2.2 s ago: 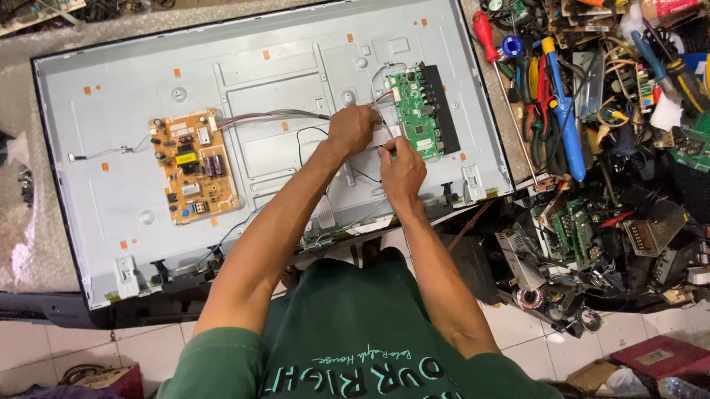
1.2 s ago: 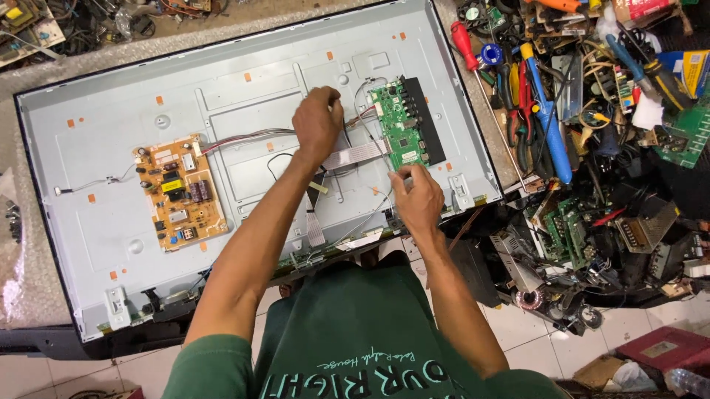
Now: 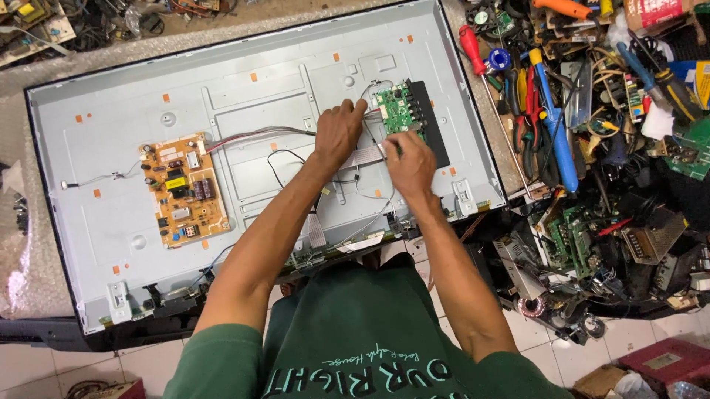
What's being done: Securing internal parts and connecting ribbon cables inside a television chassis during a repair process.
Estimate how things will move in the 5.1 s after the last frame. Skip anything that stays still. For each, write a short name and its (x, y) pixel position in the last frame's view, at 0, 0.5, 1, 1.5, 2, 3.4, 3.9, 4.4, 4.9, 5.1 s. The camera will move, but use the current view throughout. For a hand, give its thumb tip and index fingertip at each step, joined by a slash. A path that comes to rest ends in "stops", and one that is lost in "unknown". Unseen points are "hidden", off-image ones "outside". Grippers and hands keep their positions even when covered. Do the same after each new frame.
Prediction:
thin grey wire with plug: (372, 139) (384, 152) (383, 152) (382, 151) (384, 157) (377, 132) (380, 138) (376, 142) (363, 151) (363, 151)
thin black and blue wire: (270, 163) (268, 161) (270, 159) (276, 160) (274, 159) (286, 164) (286, 164) (272, 161) (285, 186) (273, 156)
left hand: (356, 121)/(359, 112) (359, 124)/(363, 112) (360, 124)/(362, 111) (350, 119)/(358, 109) (375, 136)/(379, 128) (406, 189)/(394, 183) (390, 198)/(390, 190) (382, 187)/(381, 188) (321, 145)/(321, 146) (346, 131)/(338, 136)
right hand: (384, 143)/(387, 143) (395, 188)/(396, 185) (394, 197)/(397, 195) (404, 200)/(400, 196) (404, 202)/(400, 199) (409, 206)/(409, 198) (401, 212)/(402, 204) (400, 211)/(401, 208) (399, 210)/(402, 210) (386, 201)/(387, 191)

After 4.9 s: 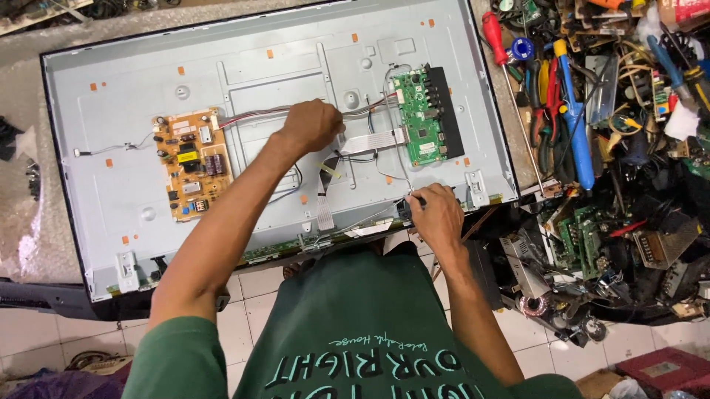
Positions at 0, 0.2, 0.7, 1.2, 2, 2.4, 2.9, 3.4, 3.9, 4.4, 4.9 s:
thin grey wire with plug: (373, 142) (373, 142) (373, 142) (373, 142) (385, 134) (384, 138) (386, 136) (386, 138) (386, 137) (377, 138) (401, 172)
thin black and blue wire: (297, 168) (287, 137) (287, 138) (335, 144) (297, 146) (294, 152) (293, 154) (293, 155) (295, 156) (296, 145) (299, 144)
left hand: (336, 129)/(335, 130) (361, 117)/(353, 121) (369, 92)/(365, 91) (380, 78)/(380, 74) (374, 84)/(378, 77) (374, 83)/(377, 77) (381, 85)/(376, 88) (382, 82)/(374, 88) (379, 79)/(375, 85) (378, 76)/(379, 78) (379, 162)/(386, 157)
right hand: (410, 199)/(413, 199) (398, 189)/(400, 179) (375, 186)/(374, 175) (378, 189)/(380, 175) (410, 70)/(411, 72) (407, 63)/(409, 69) (398, 63)/(398, 62) (401, 61)/(403, 63) (388, 58)/(395, 56) (399, 55)/(400, 57) (425, 115)/(420, 98)

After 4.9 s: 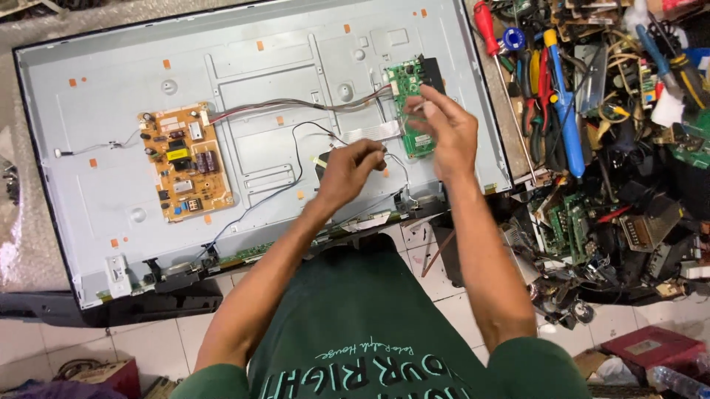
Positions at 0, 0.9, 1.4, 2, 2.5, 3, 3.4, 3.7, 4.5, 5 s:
thin grey wire with plug: (399, 164) (386, 148) (394, 136) (388, 160) (384, 162) (384, 159) (383, 159) (384, 158) (381, 150) (376, 154)
left hand: (380, 154)/(387, 149) (377, 132)/(384, 127) (402, 111)/(410, 106) (370, 146)/(380, 142) (377, 121)/(385, 120) (382, 120)/(393, 121) (377, 122)/(393, 123) (372, 122)/(390, 125) (367, 110)/(371, 106) (374, 88)/(364, 79)
right hand: (427, 105)/(421, 88) (386, 150)/(388, 146) (398, 140)/(397, 132) (415, 156)/(413, 153) (406, 156)/(406, 159) (400, 141)/(402, 148) (395, 139)/(400, 142) (390, 142)/(398, 142) (373, 114)/(378, 101) (372, 117)/(380, 101)

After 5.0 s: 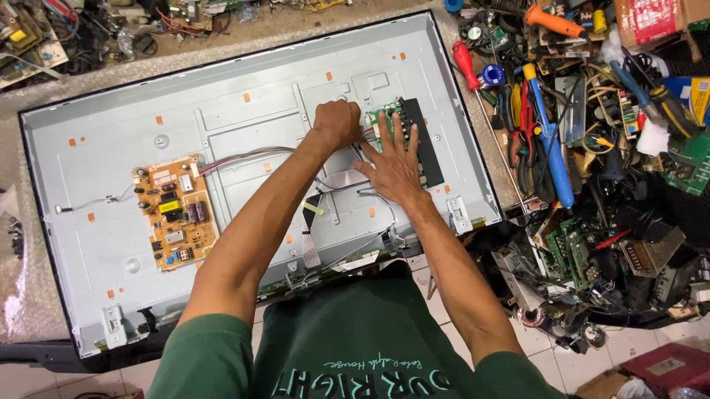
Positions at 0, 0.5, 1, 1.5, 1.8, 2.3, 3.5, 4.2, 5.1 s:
thin grey wire with plug: (364, 191) (363, 191) (364, 188) (364, 182) (366, 178) (361, 164) (358, 160) (356, 155) (355, 154)
left hand: (357, 128)/(348, 120) (355, 125)/(349, 120) (359, 132)/(349, 124) (351, 135)/(347, 126) (348, 118)/(343, 112) (366, 85)/(372, 79) (375, 93)/(382, 94) (383, 96)/(386, 91) (384, 96)/(385, 93)
right hand: (352, 162)/(361, 144) (353, 162)/(361, 143) (405, 142)/(401, 126) (407, 151)/(406, 135) (410, 149)/(408, 133) (414, 146)/(415, 128) (415, 114)/(412, 115) (395, 100)/(388, 99) (395, 100)/(395, 93)

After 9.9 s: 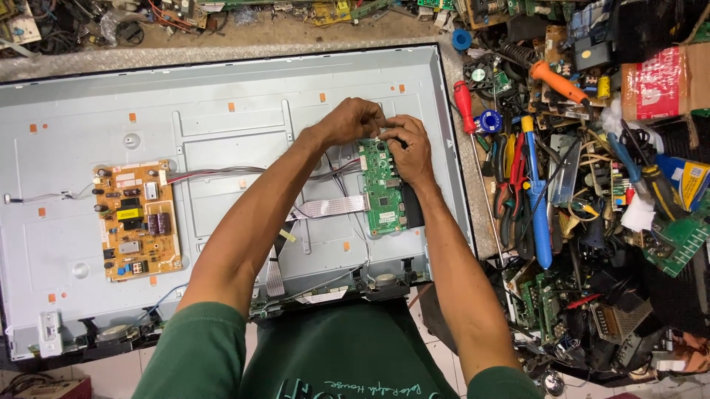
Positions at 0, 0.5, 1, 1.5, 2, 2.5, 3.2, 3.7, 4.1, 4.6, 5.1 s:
left hand: (377, 135)/(381, 128) (374, 133)/(382, 126) (376, 133)/(383, 126) (376, 133)/(384, 125) (378, 133)/(383, 126) (377, 132)/(377, 126) (376, 132)/(377, 127) (377, 132)/(380, 124) (374, 133)/(382, 123) (372, 130)/(382, 123) (324, 140)/(319, 135)

